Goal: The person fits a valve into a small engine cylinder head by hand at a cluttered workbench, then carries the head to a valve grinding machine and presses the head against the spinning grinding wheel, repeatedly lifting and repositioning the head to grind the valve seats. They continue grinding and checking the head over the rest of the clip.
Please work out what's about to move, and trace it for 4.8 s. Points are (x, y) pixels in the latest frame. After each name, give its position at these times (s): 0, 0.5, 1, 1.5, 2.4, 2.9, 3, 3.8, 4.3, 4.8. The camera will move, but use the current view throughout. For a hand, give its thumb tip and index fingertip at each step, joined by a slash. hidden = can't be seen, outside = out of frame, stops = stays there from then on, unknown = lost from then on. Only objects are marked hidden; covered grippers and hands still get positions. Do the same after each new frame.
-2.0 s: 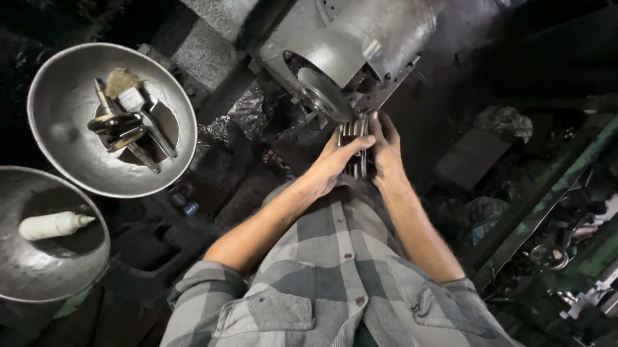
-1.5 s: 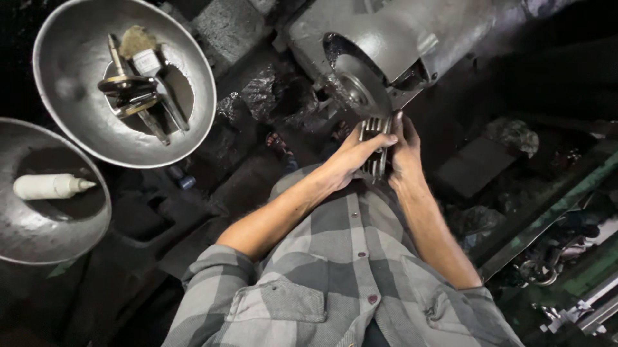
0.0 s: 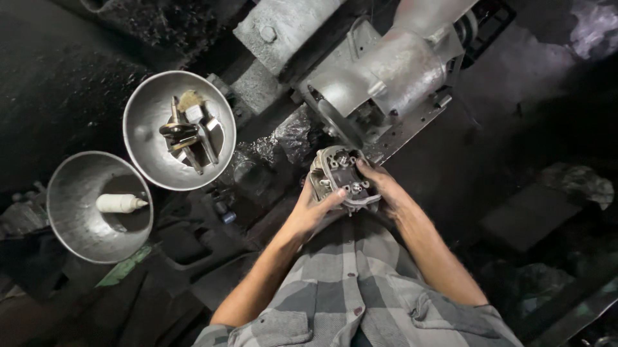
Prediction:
metal engine cylinder head: (345, 177) (400, 175) (394, 192) (348, 178) (407, 195) (345, 182) (343, 182) (376, 176) (399, 191) (385, 185)
left hand: (343, 192)/(330, 161) (387, 187)/(380, 160) (367, 185)/(378, 167) (331, 188)/(326, 159) (385, 190)/(393, 170) (334, 193)/(327, 173) (330, 193)/(321, 170) (363, 170)/(364, 159) (378, 166)/(390, 160) (362, 153)/(389, 157)
right hand: (358, 161)/(346, 161) (415, 168)/(414, 157) (410, 179)/(399, 163) (366, 162)/(352, 159) (437, 187)/(434, 159) (366, 167)/(359, 168) (363, 168)/(355, 165) (399, 170)/(387, 170) (402, 189)/(418, 164) (375, 178)/(394, 156)

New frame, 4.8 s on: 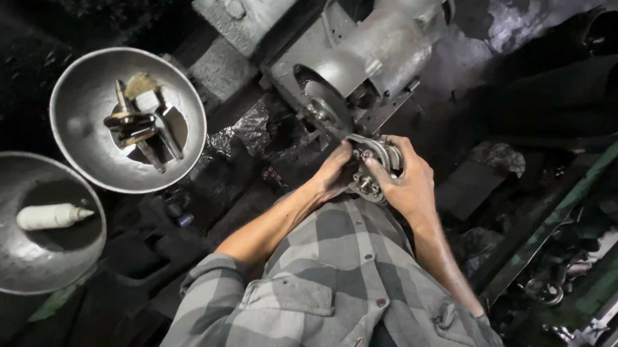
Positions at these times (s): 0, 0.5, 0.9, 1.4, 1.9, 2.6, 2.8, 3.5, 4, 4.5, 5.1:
metal engine cylinder head: (373, 168) (356, 164) (354, 181) (367, 168) (373, 155) (351, 169) (358, 163) (381, 171) (375, 171) (367, 175) (356, 161)
left hand: (347, 137)/(371, 141) (337, 131)/(360, 136) (337, 160)/(343, 150) (352, 168)/(337, 156) (354, 161)/(348, 156) (351, 168)/(329, 158) (362, 163)/(336, 148) (364, 184)/(357, 150) (357, 185)/(352, 153) (355, 191)/(349, 158) (349, 163)/(348, 150)
right hand: (367, 161)/(384, 139) (351, 158)/(370, 140) (356, 182)/(370, 158) (375, 144)/(370, 133) (375, 130)/(367, 120) (370, 142)/(353, 138) (382, 141)/(362, 137) (429, 171)/(414, 167) (391, 154)/(381, 151) (379, 148)/(365, 146) (372, 141)/(354, 141)

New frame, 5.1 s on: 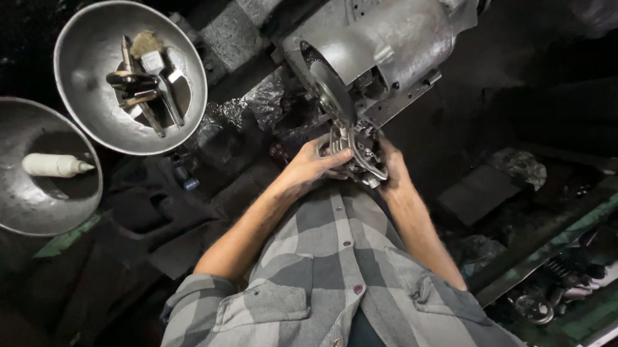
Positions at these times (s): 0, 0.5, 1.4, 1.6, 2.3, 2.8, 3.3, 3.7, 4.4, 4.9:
metal engine cylinder head: (357, 152) (394, 169) (383, 148) (379, 152) (356, 151) (330, 148) (356, 156) (364, 151) (373, 158) (367, 148)
left hand: (348, 154)/(351, 140) (355, 151)/(367, 151) (362, 133)/(385, 133) (360, 138)/(382, 137) (342, 137)/(364, 144) (314, 141)/(332, 142) (335, 137)/(350, 135) (343, 132)/(362, 136) (351, 138)/(364, 134) (345, 126)/(367, 124)
right hand: (379, 133)/(361, 130) (410, 176)/(413, 148) (368, 165)/(416, 127) (364, 169)/(409, 130) (347, 159)/(383, 124) (330, 160)/(352, 126) (353, 164)/(374, 138) (355, 155)/(382, 127) (373, 158)/(393, 143) (363, 146)/(384, 129)

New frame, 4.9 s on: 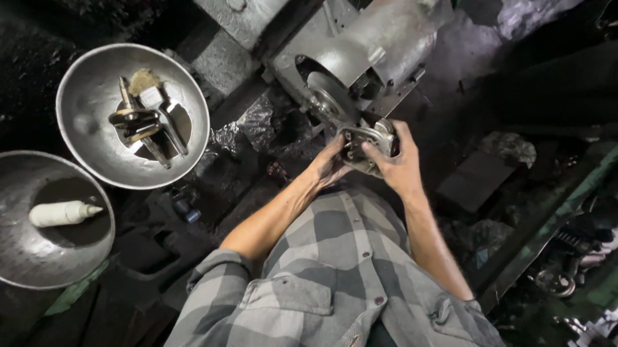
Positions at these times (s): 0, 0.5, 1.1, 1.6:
metal engine cylinder head: (370, 147) (380, 173) (359, 191) (386, 196)
left hand: (346, 130)/(366, 125) (347, 200)/(353, 148) (323, 221)/(327, 162) (377, 237)/(343, 180)
right hand: (366, 146)/(384, 127) (400, 168)/(393, 153) (380, 178)/(359, 173) (400, 193)/(395, 177)

